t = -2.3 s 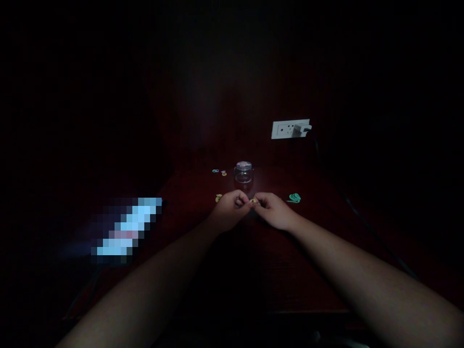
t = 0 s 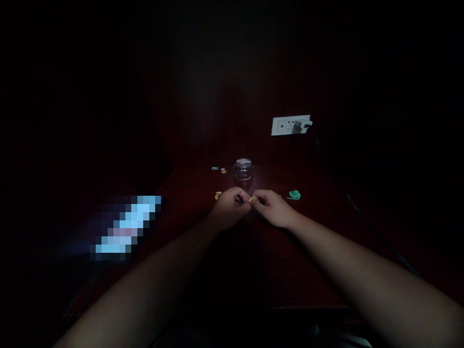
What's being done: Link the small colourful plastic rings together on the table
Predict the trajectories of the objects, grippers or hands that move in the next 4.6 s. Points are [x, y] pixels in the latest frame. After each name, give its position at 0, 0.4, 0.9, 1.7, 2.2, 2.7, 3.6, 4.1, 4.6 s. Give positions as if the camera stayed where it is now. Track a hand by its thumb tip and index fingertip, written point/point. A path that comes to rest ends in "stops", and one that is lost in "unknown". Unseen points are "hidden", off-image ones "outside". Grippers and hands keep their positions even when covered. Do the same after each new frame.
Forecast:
right hand: [250, 203]/[256, 209] [250, 202]/[256, 208] [248, 203]/[257, 209] [247, 205]/[255, 212] [247, 208]/[253, 211] stops

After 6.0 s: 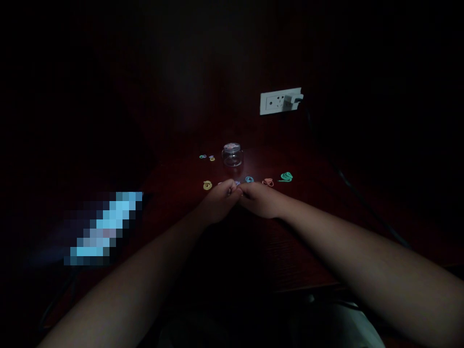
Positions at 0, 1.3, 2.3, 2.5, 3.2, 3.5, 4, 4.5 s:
left hand: [242, 190]/[235, 198] [236, 188]/[239, 188] [236, 185]/[237, 184] [237, 185]/[237, 185] [239, 186]/[239, 186] [239, 189]/[242, 190] [238, 190]/[242, 188] [239, 188]/[239, 184]
right hand: [239, 199]/[239, 204] [234, 191]/[245, 197] [237, 186]/[246, 194] [236, 186]/[245, 194] [235, 187]/[243, 196] [235, 191]/[241, 199] stops

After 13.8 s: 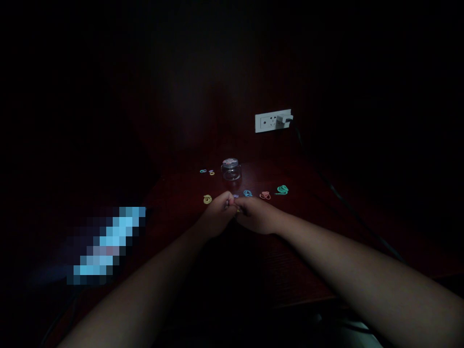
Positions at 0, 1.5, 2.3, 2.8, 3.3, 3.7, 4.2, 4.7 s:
yellow plastic ring: [239, 210] [238, 212] [238, 212] [237, 221] [236, 231] stops

